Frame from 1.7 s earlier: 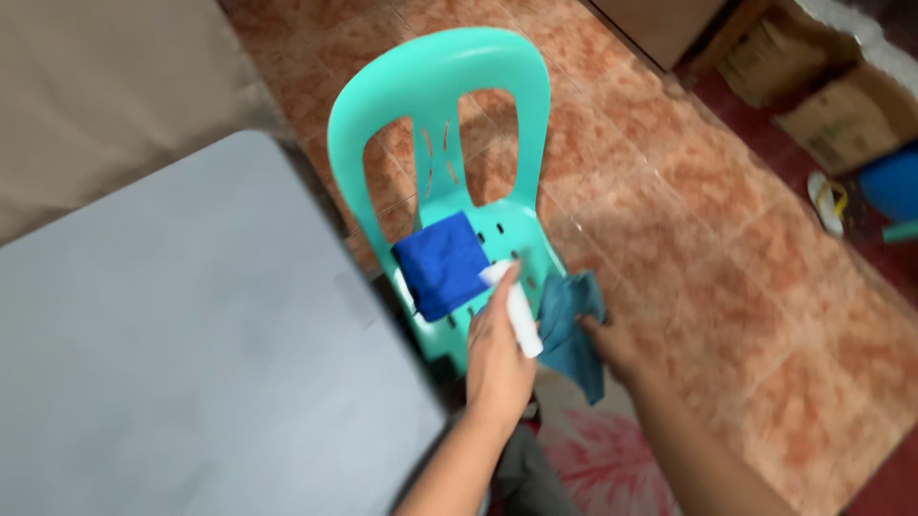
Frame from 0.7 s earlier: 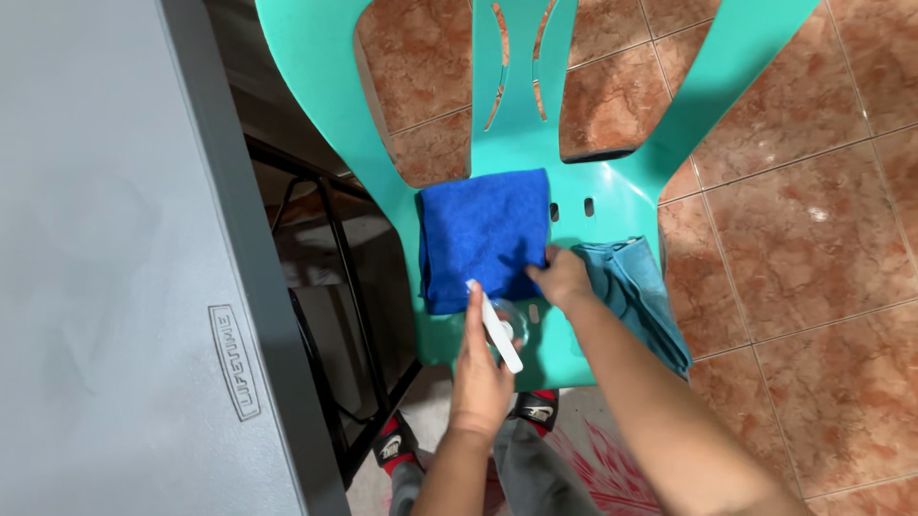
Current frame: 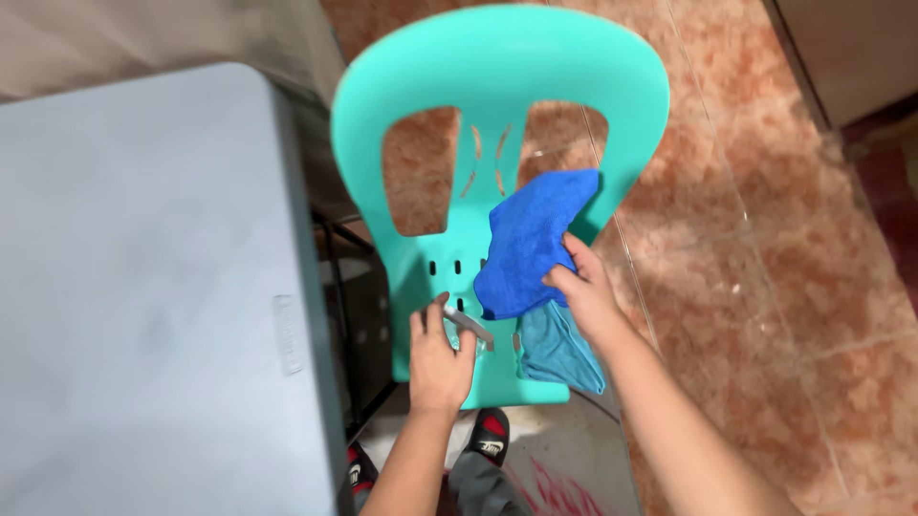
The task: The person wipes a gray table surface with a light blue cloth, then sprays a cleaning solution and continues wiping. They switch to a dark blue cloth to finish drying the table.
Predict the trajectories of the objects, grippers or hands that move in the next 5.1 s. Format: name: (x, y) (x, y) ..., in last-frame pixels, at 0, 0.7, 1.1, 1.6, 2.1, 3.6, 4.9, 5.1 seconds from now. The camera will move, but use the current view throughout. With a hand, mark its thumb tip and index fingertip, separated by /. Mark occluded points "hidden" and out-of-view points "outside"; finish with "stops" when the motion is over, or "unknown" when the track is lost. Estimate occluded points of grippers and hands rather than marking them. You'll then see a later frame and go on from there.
clear spray bottle with white trigger: (468, 330) (460, 354) stops
dark blue microfiber cloth: (532, 244) (364, 457) outside outside outside (249, 244) (190, 409) (171, 472)
left hand: (468, 328)/(443, 291) outside/(232, 473) outside outside outside (176, 249)/(157, 202) outside/(44, 477) outside
right hand: (548, 275)/(538, 237) outside/(257, 460) outside outside outside (183, 241)/(166, 200) (85, 476)/(64, 438) outside/(43, 514)

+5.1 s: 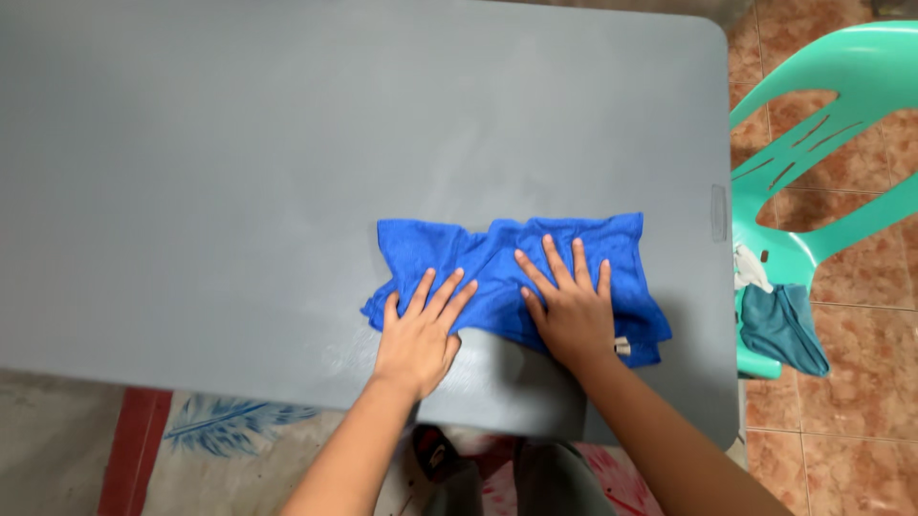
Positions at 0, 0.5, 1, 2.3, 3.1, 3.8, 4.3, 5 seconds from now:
dark blue microfiber cloth: (516, 284) (466, 364) (454, 282) outside (377, 229) (327, 337) (342, 272) (357, 38)
left hand: (453, 338)/(472, 285) (450, 395)/(430, 341) (440, 301)/(435, 255) outside (347, 262)/(348, 219) (304, 381)/(294, 329) (326, 279)/(312, 236) (342, 55)/(331, 9)
right hand: (522, 291)/(517, 252) (475, 385)/(469, 342) (457, 286)/(453, 244) outside (371, 241)/(362, 204) (320, 357)/(310, 315) (335, 271)/(335, 227) (348, 40)/outside

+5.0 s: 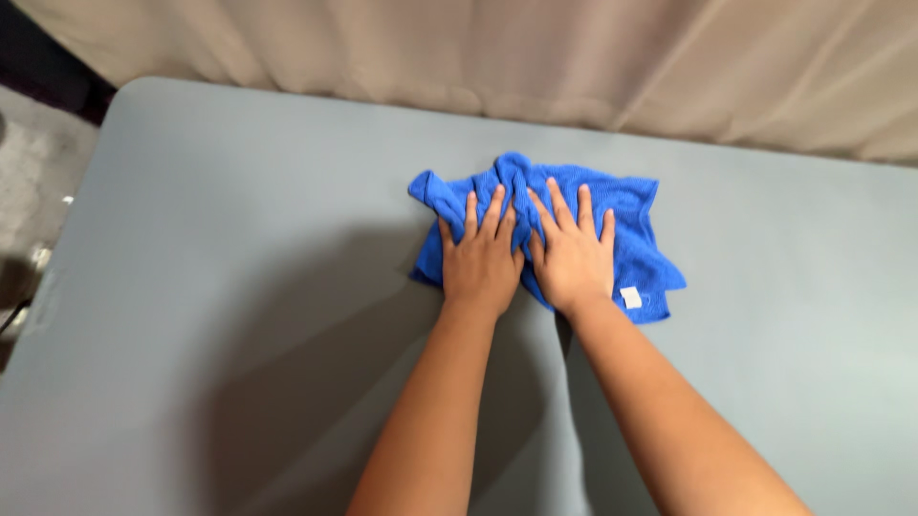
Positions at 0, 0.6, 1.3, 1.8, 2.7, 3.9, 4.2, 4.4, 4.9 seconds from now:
dark blue microfiber cloth: (542, 236) (545, 192) (482, 466) outside (410, 343) (285, 177) (228, 319) (196, 420) outside
left hand: (520, 251)/(511, 204) (519, 209)/(513, 158) outside/(441, 453) outside (393, 358)/(380, 310) (252, 202)/(233, 154) (193, 359)/(172, 308) (160, 468)/(136, 416) outside
right hand: (531, 239)/(531, 191) (534, 199)/(537, 154) (469, 495)/(461, 440) outside (405, 347)/(402, 293) (262, 192)/(246, 148) (206, 339)/(181, 294) (173, 444)/(147, 398) outside

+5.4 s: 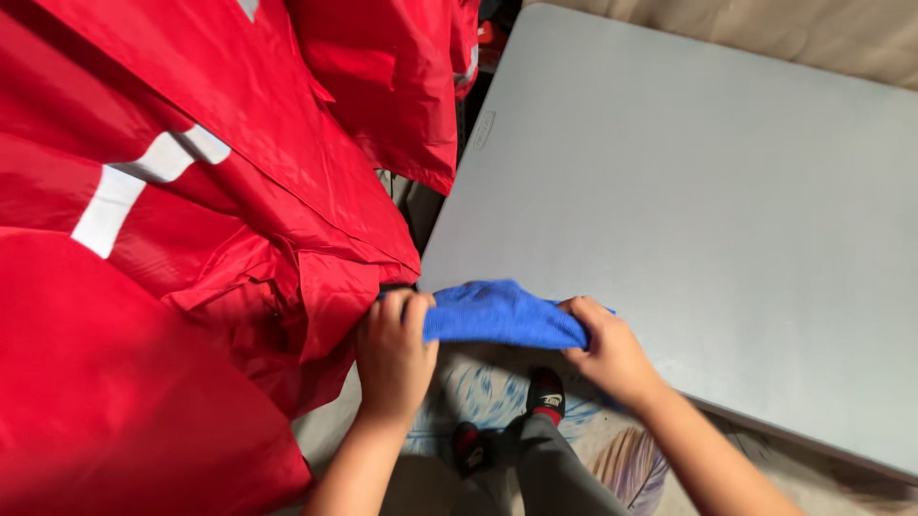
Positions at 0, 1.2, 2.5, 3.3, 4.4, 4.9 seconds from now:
dark blue microfiber cloth: (502, 315) (573, 301) (550, 141) (555, 63) (549, 293) (599, 372)
left hand: (428, 332)/(431, 304) (538, 311)/(524, 259) (530, 144)/(517, 113) (529, 74)/(522, 45) (508, 315)/(499, 268) (580, 402)/(565, 338)
right hand: (558, 352)/(551, 311) (591, 304)/(602, 260) (533, 163)/(540, 125) (555, 78)/(551, 45) (546, 330)/(543, 282) (596, 411)/(609, 356)

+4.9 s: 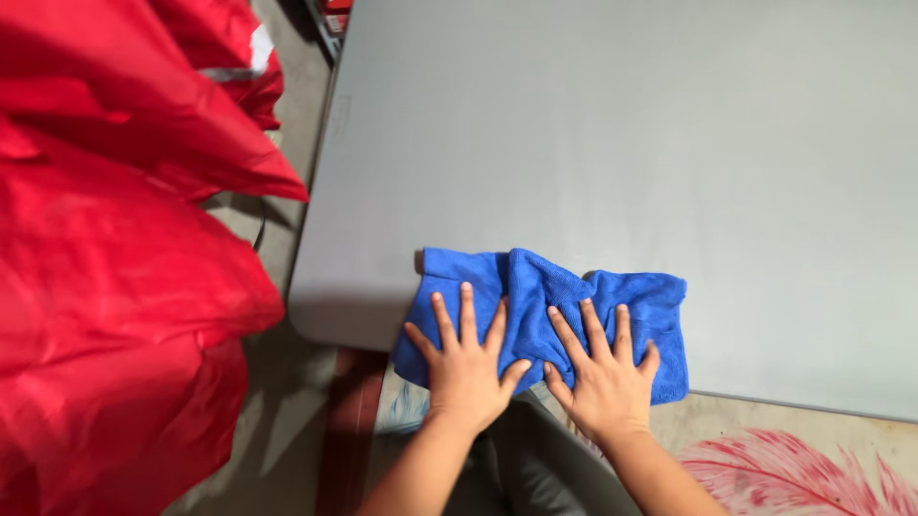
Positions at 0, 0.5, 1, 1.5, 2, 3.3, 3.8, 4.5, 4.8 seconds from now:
dark blue microfiber cloth: (542, 325) (588, 204) (591, 62) outside (595, 106) (672, 337) (687, 297) (700, 64) outside
left hand: (525, 362)/(501, 295) (576, 220)/(564, 175) (579, 78)/(568, 33) (584, 7)/outside (587, 142)/(562, 84) (666, 357)/(665, 301) (705, 301)/(684, 239) (711, 62)/(709, 14) outside
right hand: (544, 367)/(550, 307) (586, 224)/(588, 182) (588, 79)/(592, 39) (597, 7)/outside (600, 143)/(599, 100) (718, 355)/(747, 337) (699, 287)/(750, 246) (709, 52)/(740, 20) outside

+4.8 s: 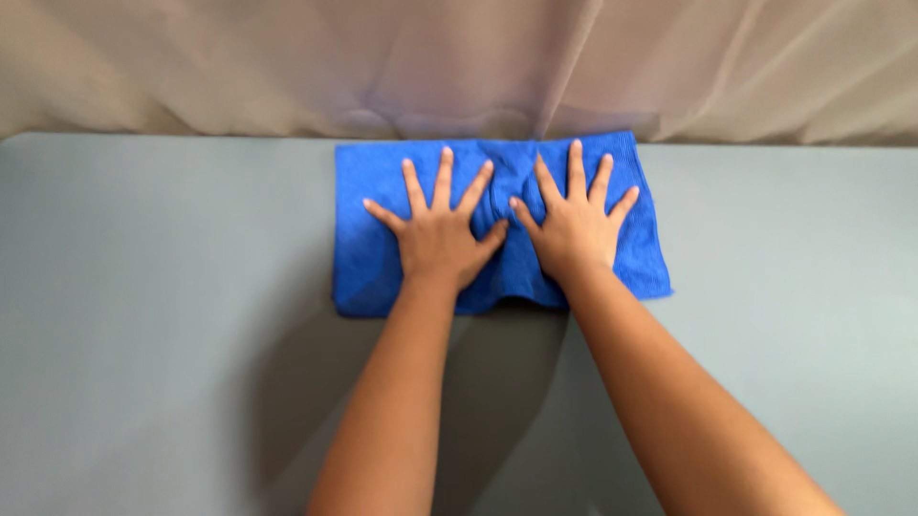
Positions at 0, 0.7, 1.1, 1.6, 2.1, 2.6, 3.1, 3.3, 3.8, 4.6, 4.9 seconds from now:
dark blue microfiber cloth: (499, 224) (542, 299) (600, 501) outside (695, 515) (678, 311) (695, 282) (733, 373) outside (890, 439) (849, 307)
left hand: (506, 227)/(486, 165) (546, 312)/(521, 242) outside/(577, 441) outside outside/(692, 456) (691, 319)/(669, 259) (703, 294)/(682, 234) (742, 389)/(718, 320) outside outside/(901, 375) (902, 313)/(877, 254)
right hand: (512, 205)/(539, 157) (562, 285)/(582, 230) (619, 479)/(635, 422) outside (704, 486)/(719, 438) (685, 289)/(700, 249) (712, 270)/(726, 227) (748, 361)/(759, 315) outside outside (893, 281)/(902, 242)

